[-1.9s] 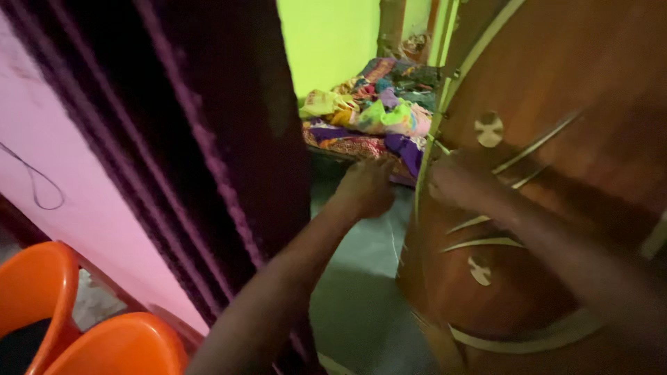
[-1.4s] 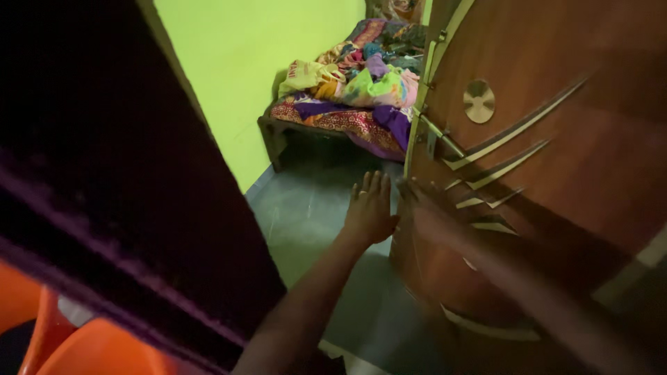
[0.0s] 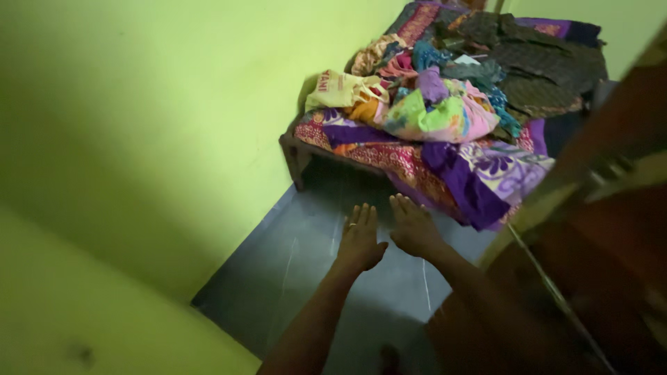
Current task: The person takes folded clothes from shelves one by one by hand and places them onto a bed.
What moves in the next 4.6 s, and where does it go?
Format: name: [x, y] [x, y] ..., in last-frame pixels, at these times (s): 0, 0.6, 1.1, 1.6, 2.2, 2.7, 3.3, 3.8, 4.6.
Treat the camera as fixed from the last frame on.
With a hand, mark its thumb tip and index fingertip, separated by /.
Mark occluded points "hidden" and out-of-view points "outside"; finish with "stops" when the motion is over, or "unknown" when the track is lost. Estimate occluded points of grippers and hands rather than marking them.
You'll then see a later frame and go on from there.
left hand: [385, 245]/[371, 207] [369, 176]/[360, 147] [386, 150]/[388, 124] [429, 162]/[440, 139] [509, 195]/[529, 174] [575, 229]/[604, 214] [633, 261]/outside outside outside
right hand: [395, 232]/[395, 197] [376, 165]/[385, 139] [402, 153]/[421, 136] [452, 179]/[479, 166] [528, 221]/[566, 218] [589, 263]/[634, 274] [651, 306]/outside outside outside

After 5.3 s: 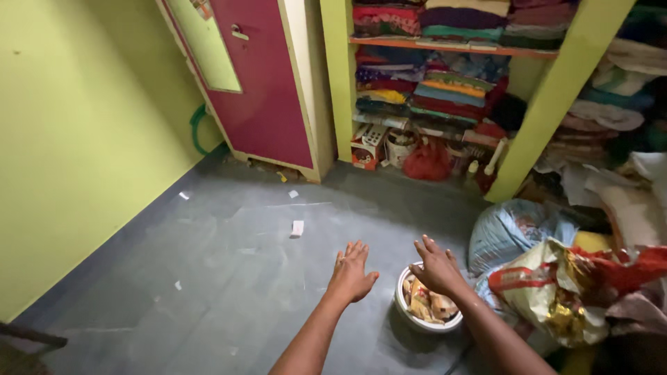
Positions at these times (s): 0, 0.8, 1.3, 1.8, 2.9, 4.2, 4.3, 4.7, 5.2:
left hand: [375, 275]/[364, 246] [377, 168]/[371, 150] [382, 130]/[379, 115] [397, 113]/[396, 100] [431, 67]/[429, 55] [420, 28]/[417, 18] [416, 31]/[410, 24] [397, 22]/[389, 16] [376, 16]/[371, 10]
right hand: [412, 268]/[418, 242] [400, 168]/[406, 151] [407, 137]/[415, 124] [419, 113]/[429, 99] [443, 63]/[445, 47] [431, 19]/[428, 13] [428, 19]/[423, 12] [406, 6]/outside outside

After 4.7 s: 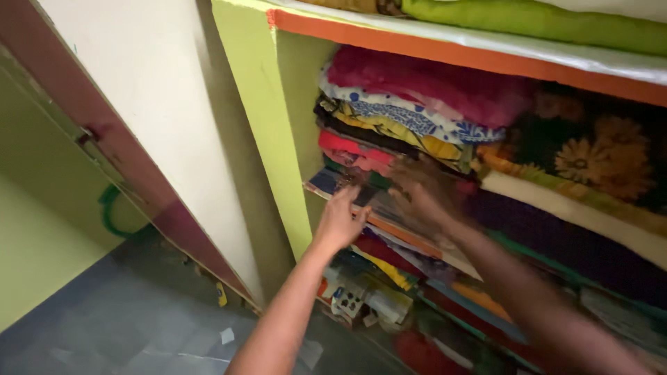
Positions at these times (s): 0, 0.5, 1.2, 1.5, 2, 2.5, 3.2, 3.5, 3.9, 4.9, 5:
folded bright pink cloth: [425, 85] [425, 85] [442, 89] [446, 91] [416, 108] [403, 116] [374, 157] [318, 213] [225, 271] outside outside
left hand: [367, 208]/[357, 185] [326, 182]/[320, 162] [331, 173]/[326, 162] [342, 158]/[334, 161] [330, 99]/[356, 103] [334, 120]/[334, 111] [289, 181]/[290, 168] [248, 233]/[243, 214] [127, 331]/[123, 302] outside outside
right hand: [391, 191]/[387, 172] [378, 102]/[382, 52] [390, 79]/[401, 46] [409, 63]/[422, 53] [391, 143]/[379, 104] [378, 198]/[383, 180] [463, 173]/[409, 143] [377, 208]/[366, 200] [286, 237]/[266, 226] outside outside

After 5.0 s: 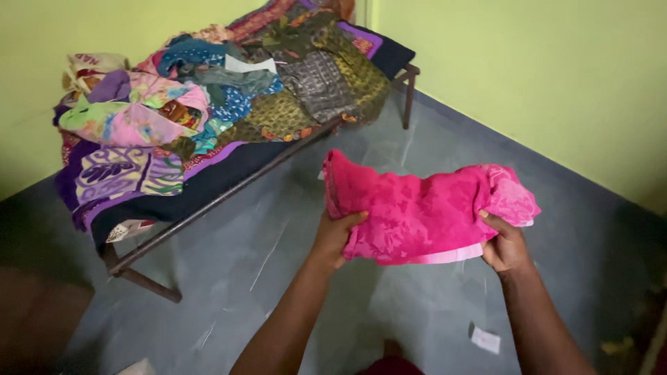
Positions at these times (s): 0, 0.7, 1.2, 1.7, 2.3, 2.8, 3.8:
folded bright pink cloth: [425, 211] [360, 140] [281, 99] [265, 80] [289, 89] [299, 92] [305, 104]
left hand: [367, 214]/[359, 190] [316, 162]/[309, 158] [246, 117]/[243, 111] [239, 102]/[238, 100] [266, 108]/[258, 103] [280, 107]/[275, 99] [286, 124]/[278, 109]
right hand: [482, 213]/[479, 194] [400, 135]/[395, 123] [327, 102]/[325, 94] [307, 87]/[307, 81] [325, 111]/[326, 110] [329, 126]/[331, 124] [323, 153]/[323, 155]

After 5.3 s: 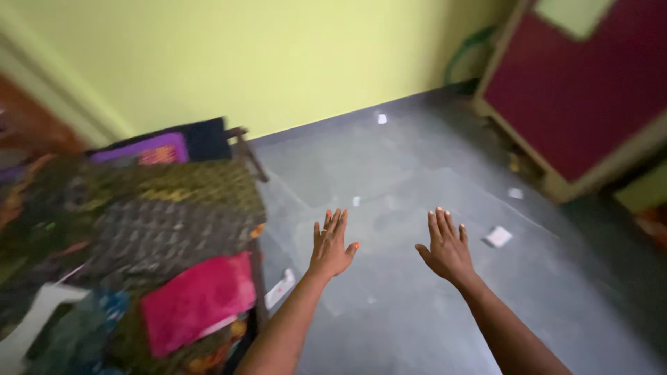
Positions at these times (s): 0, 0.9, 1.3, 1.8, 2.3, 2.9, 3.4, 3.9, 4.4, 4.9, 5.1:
left hand: [357, 244]/[343, 210] [619, 221]/[630, 187] outside outside outside outside outside outside outside outside outside
right hand: [419, 246]/[432, 212] outside outside outside outside outside outside outside outside outside outside

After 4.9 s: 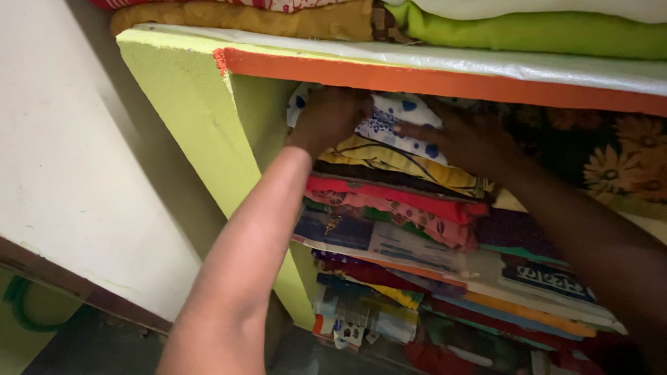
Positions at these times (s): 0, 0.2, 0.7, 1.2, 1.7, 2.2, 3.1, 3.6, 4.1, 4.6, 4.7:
folded white cloth with blue hearts: [391, 120] [388, 116] [394, 119] [388, 115] [393, 119] [393, 125] [387, 128] [374, 132] [374, 133] [332, 185] [307, 206]
left hand: [362, 115]/[366, 112] [359, 108]/[361, 106] [366, 99]/[367, 98] [351, 142]/[353, 130] [361, 149]/[365, 138] [339, 162]/[350, 159] [337, 144]/[291, 135] [301, 143]/[304, 152] [275, 151]/[293, 156] [196, 209]/[218, 197] [163, 234]/[190, 221]
right hand: [431, 141]/[399, 128] [429, 137]/[409, 114] [428, 130]/[406, 120] [430, 157]/[412, 137] [452, 147]/[445, 131] [446, 180]/[446, 168] [451, 173]/[454, 163] [452, 172]/[449, 164] [445, 189]/[442, 169] [411, 205]/[410, 180] [391, 218]/[391, 210]

